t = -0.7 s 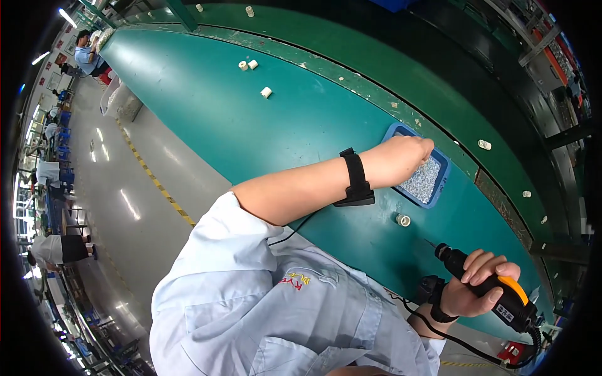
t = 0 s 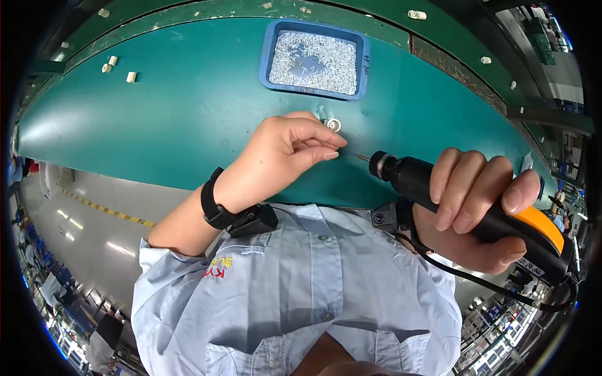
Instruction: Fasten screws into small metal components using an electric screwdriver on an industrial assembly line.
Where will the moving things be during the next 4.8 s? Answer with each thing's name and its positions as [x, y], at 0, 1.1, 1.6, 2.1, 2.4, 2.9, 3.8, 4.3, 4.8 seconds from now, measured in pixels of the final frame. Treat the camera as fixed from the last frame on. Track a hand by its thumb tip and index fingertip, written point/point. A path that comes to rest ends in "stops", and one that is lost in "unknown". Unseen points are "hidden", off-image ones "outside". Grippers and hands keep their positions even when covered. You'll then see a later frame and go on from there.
black and orange electric screwdriver: [480, 209] [468, 181] [446, 137] [423, 121] [497, 188] [488, 170] [494, 179] [488, 193] [485, 187]
small white cylindrical socket: [333, 125] [332, 122] [331, 125] [337, 129] [355, 73] outside outside hidden hidden
small white cylindrical socket: [77, 27] [77, 27] [77, 27] [77, 27] [77, 27] [77, 27] outside [346, 124] [343, 123]
left hand: [333, 151]/[339, 144] [336, 132]/[333, 114] [332, 132]/[336, 120] [332, 132]/[336, 119] [350, 76]/[354, 62] outside [273, 8]/outside [340, 135]/[347, 116] [325, 77]/[328, 71]
right hand: [516, 265]/[517, 200] [516, 231]/[499, 148] [461, 137]/[422, 79] [401, 113]/[394, 77] [532, 262]/[540, 186] [503, 182]/[489, 145] [500, 192]/[487, 149] [503, 231]/[499, 169] [503, 226]/[499, 167]

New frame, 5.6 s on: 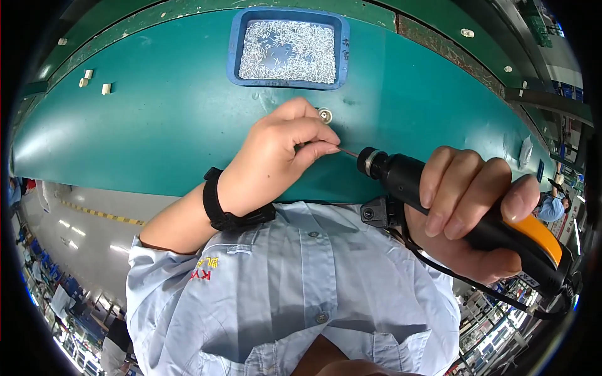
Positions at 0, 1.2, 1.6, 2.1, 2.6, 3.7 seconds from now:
black and orange electric screwdriver: [472, 214] [440, 134] [448, 150] [451, 150] [452, 140] [410, 107]
left hand: [330, 149]/[335, 140] [330, 124]/[334, 110] [331, 128]/[335, 109] [327, 125]/[328, 109] [330, 123]/[330, 106] [334, 123]/[332, 109]
right hand: [508, 286]/[521, 208] [480, 144]/[433, 66] [509, 216]/[482, 106] [508, 219]/[486, 109] [497, 194]/[458, 85] [394, 98]/[389, 61]

